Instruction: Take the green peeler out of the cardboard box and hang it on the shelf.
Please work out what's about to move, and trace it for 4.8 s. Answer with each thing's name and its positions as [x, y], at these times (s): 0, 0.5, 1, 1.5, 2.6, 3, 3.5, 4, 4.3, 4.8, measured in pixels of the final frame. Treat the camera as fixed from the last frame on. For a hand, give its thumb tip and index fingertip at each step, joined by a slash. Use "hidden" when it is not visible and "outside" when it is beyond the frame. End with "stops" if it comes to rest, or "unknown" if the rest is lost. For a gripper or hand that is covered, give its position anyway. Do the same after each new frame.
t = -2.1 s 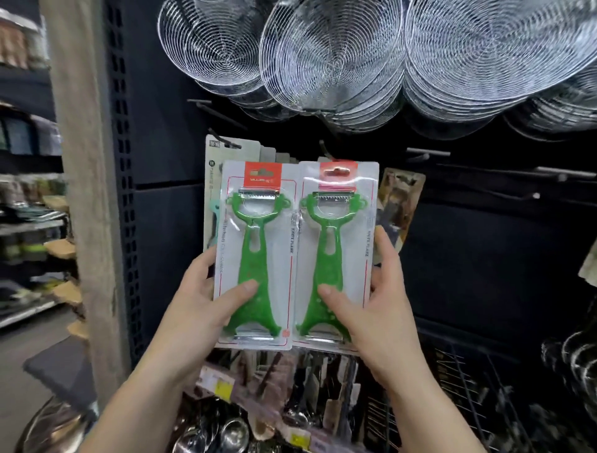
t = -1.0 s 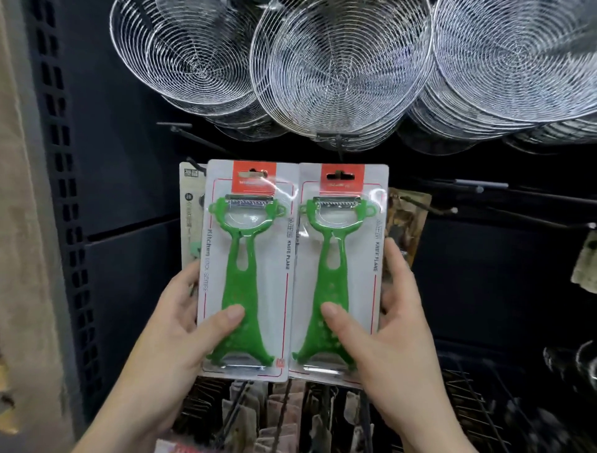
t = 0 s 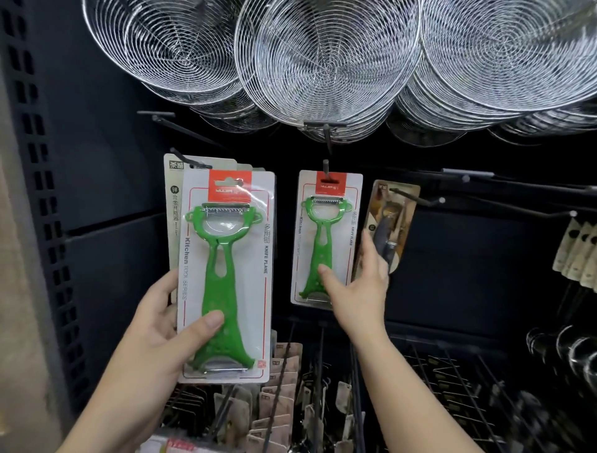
green peeler in white pack: [326, 239] [344, 233] hidden hidden hidden hidden hidden hidden hidden hidden
green peeler in white pack: [224, 276] [281, 266] [321, 258] [320, 263] [317, 237] stops
left hand: [219, 340]/[201, 259] [287, 328]/[254, 260] [307, 313]/[296, 248] [309, 310]/[302, 272] [378, 398]/[364, 355] outside unknown
right hand: [321, 265]/[363, 227] [276, 335]/[322, 258] [310, 321]/[356, 245] [314, 309]/[353, 251] [391, 385]/[427, 346] outside unknown

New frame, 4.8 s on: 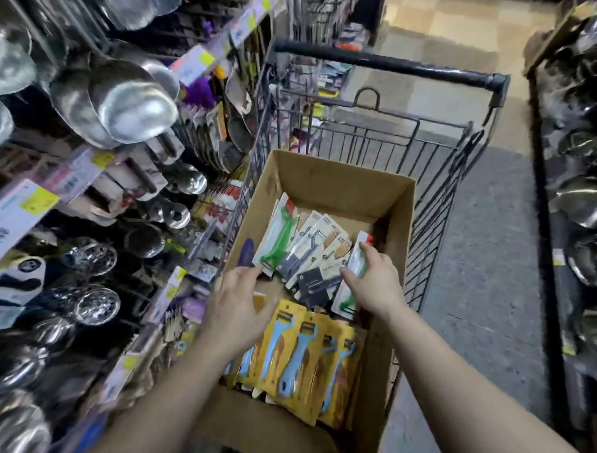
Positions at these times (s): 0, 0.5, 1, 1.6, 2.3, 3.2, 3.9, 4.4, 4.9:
green peeler in white pack: [353, 274] [353, 274] [358, 271] [342, 270] [325, 270] [175, 404] hidden hidden hidden
green peeler in white pack: [278, 234] [278, 234] [294, 239] [289, 245] [274, 270] [118, 391] hidden hidden hidden
left hand: [275, 292]/[259, 262] [293, 247]/[277, 225] [291, 252]/[276, 223] [278, 250]/[284, 245] [263, 258]/[266, 260] outside unknown
right hand: [342, 266]/[361, 240] [341, 285]/[361, 268] [346, 281]/[374, 270] [336, 267]/[347, 276] [302, 276]/[349, 236] outside/[167, 343] unknown

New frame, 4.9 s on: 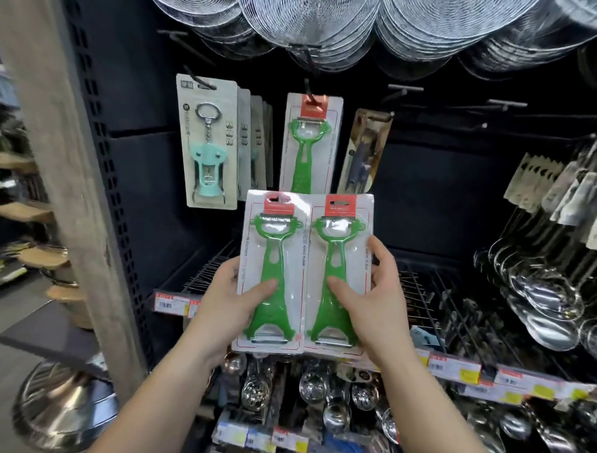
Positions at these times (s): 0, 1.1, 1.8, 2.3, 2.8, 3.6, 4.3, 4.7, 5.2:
green peeler in white pack: [337, 275] [309, 162] [301, 159] [301, 162] [305, 155] hidden hidden hidden hidden
green peeler in white pack: [273, 271] [237, 171] [228, 164] [228, 170] [248, 179] [299, 164] [304, 160] [305, 165] [305, 165]
left hand: [275, 281]/[263, 259] [238, 185]/[224, 163] [231, 177]/[219, 159] [229, 180]/[217, 163] [243, 195]/[237, 169] [283, 187]/[284, 156] [288, 194]/[285, 187] [291, 234]/[289, 232] [402, 353]/[397, 318]
right hand: [329, 281]/[366, 236] [295, 186]/[338, 128] [289, 175]/[333, 118] [292, 177]/[330, 134] [303, 173]/[331, 139] [283, 198]/[322, 138] [293, 198]/[325, 157] [293, 237]/[310, 202] [410, 350]/[440, 321]

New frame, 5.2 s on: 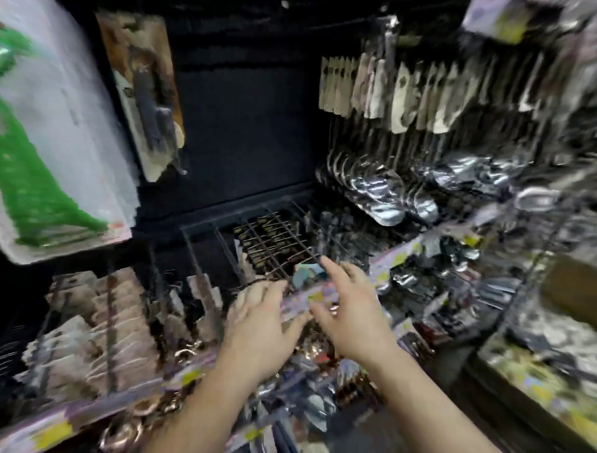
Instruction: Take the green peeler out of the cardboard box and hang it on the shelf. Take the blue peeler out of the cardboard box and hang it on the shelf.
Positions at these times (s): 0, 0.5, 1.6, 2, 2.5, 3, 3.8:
blue peeler on yellow card: hidden hidden [500, 357] [500, 357] [523, 368] [542, 388] [585, 379]
blue peeler on yellow card: hidden hidden [512, 371] [512, 371] [516, 366] [521, 362] [544, 354]
left hand: [304, 307]/[284, 274] [572, 337]/[538, 296] [546, 363]/[530, 341] [512, 385]/[495, 356] [532, 380]/[523, 376] [555, 365]/[510, 362] [567, 351]/[544, 355]
right hand: [310, 300]/[321, 255] [594, 377]/outside [591, 361]/outside [542, 378]/[549, 381] [529, 362]/[537, 373] [559, 391]/[548, 385] [596, 372]/[588, 372]

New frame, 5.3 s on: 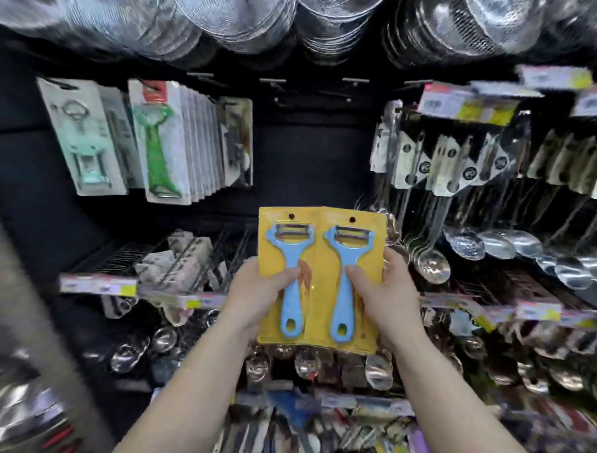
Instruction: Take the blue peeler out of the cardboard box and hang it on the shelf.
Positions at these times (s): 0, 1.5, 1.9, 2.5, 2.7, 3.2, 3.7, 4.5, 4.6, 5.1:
blue peeler on yellow card: [350, 279] [267, 174] [275, 156] [278, 159] [280, 155] [284, 146] [285, 143] [273, 97] [273, 97] hidden
blue peeler on yellow card: [290, 276] [214, 186] [211, 182] [211, 185] [212, 188] [220, 184] [224, 184] [265, 158] [271, 155] [277, 153]
left hand: [297, 268]/[295, 267] [219, 184]/[218, 181] [216, 181]/[215, 178] [217, 182]/[209, 182] [214, 188]/[208, 185] [222, 184]/[219, 179] [226, 183]/[221, 179] [262, 169]/[255, 156] [268, 164]/[260, 152] [273, 156]/[272, 145]
right hand: [347, 266]/[365, 248] [271, 168]/[286, 132] [277, 145]/[298, 110] [279, 145]/[300, 114] [281, 143]/[301, 115] [285, 137]/[302, 114] [286, 138]/[302, 114] [268, 193]/[296, 141] [272, 189]/[294, 141] [279, 183]/[296, 144]

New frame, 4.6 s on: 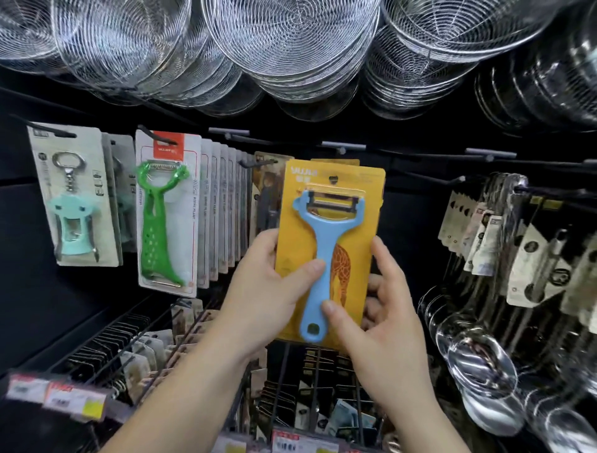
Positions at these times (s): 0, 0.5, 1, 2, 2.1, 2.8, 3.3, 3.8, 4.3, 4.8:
blue peeler on yellow card: [326, 254] [336, 252] [332, 224] [328, 210] [328, 210] hidden hidden hidden hidden hidden
left hand: [316, 262]/[305, 240] [327, 252]/[325, 234] [323, 281]/[314, 262] [310, 364]/[295, 322] [323, 397]/[310, 349] outside unknown
right hand: [322, 307]/[370, 242] [333, 296]/[371, 243] [332, 252]/[357, 214] [323, 349]/[339, 315] [336, 390]/[354, 352] unknown

